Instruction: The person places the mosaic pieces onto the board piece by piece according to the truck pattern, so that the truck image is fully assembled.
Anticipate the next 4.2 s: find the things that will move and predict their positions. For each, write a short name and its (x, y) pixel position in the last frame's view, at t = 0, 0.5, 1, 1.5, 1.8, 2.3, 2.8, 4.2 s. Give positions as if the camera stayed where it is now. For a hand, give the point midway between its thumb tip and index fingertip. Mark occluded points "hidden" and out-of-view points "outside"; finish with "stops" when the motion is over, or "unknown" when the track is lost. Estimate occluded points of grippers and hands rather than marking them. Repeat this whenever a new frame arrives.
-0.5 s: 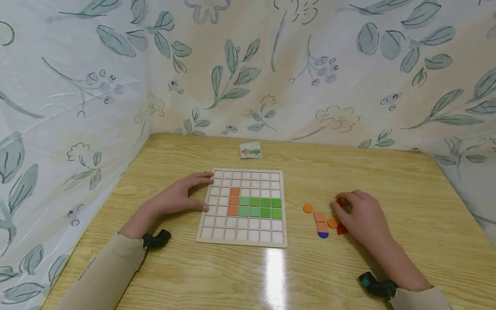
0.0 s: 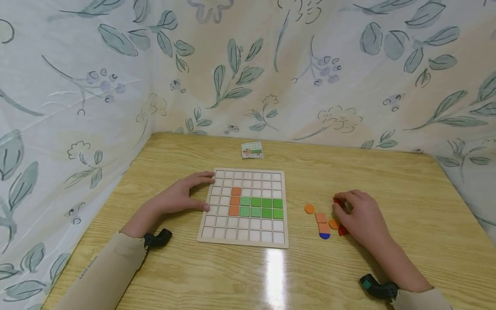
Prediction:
red quarter-circle tile: (339, 202) (333, 201) (317, 197) (292, 193) (272, 193) (246, 191) (233, 190) (225, 190)
right hand: (338, 203) (333, 203) (317, 199) (292, 195) (272, 195) (246, 193) (232, 192) (226, 190)

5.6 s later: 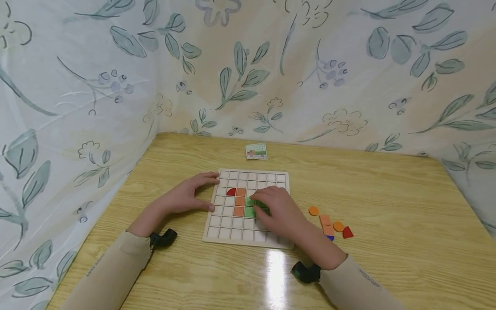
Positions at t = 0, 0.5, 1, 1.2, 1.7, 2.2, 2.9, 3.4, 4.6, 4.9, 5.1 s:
red quarter-circle tile: (347, 232) (347, 232) (347, 232) (347, 232) (347, 232) (347, 231) (346, 227) (340, 223) (287, 203) (267, 201) (258, 201)
right hand: (253, 204) (280, 209) (312, 212) (323, 214) (348, 225) (348, 234) (347, 232) (344, 227) (289, 206) (269, 205) (259, 203)

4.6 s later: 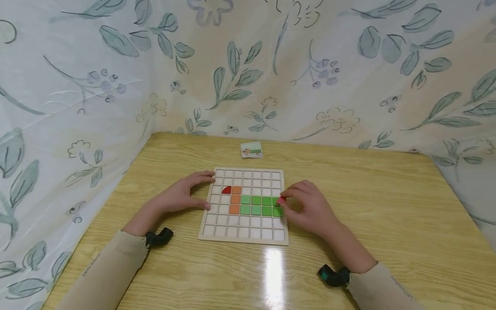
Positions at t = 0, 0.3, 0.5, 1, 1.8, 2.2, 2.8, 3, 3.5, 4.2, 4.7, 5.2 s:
red quarter-circle tile: (281, 201) (262, 199) (253, 199) (233, 198) (214, 199) stops
right hand: (283, 203) (263, 202) (254, 201) (234, 198) (215, 200) (216, 201) (216, 200) (216, 201) (217, 204) (243, 219) (275, 218) (301, 224)

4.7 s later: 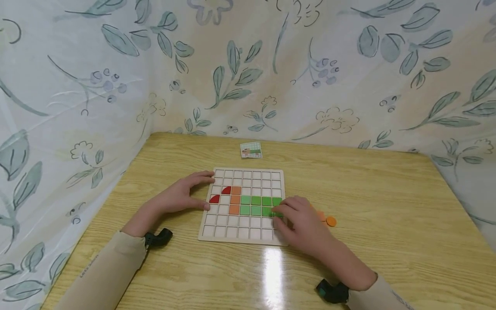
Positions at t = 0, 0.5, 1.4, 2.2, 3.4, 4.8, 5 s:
blue semicircle tile: hidden hidden (314, 230) (307, 227) (304, 224) (267, 203) (259, 202)
right hand: (275, 217) (301, 223) (316, 234) (309, 228) (302, 227) (265, 205) (257, 204)

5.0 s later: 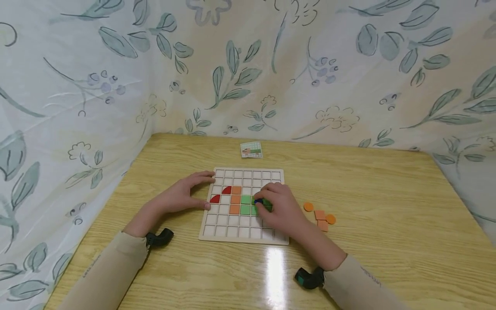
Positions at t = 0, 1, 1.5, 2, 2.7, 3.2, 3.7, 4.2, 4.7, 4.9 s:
blue semicircle tile: (259, 201) (224, 199) stops
right hand: (257, 203) (223, 201) (222, 201) (224, 201) (238, 204) (267, 206) (300, 211) (314, 217) (318, 220) (318, 219)

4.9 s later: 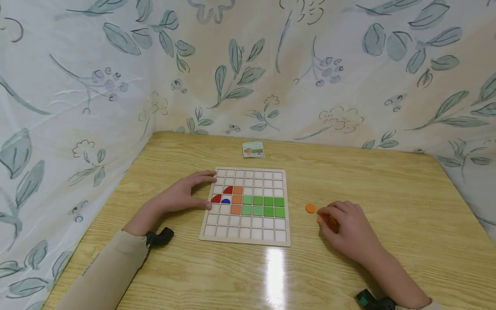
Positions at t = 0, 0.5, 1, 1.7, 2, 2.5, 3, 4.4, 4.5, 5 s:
orange square tile: (322, 218) (319, 217) (299, 215) (262, 211) (246, 209) (229, 207) (223, 207) stops
right hand: (321, 219) (319, 218) (300, 217) (261, 211) (246, 212) (227, 209) (223, 210) (234, 217) (238, 217) (273, 218)

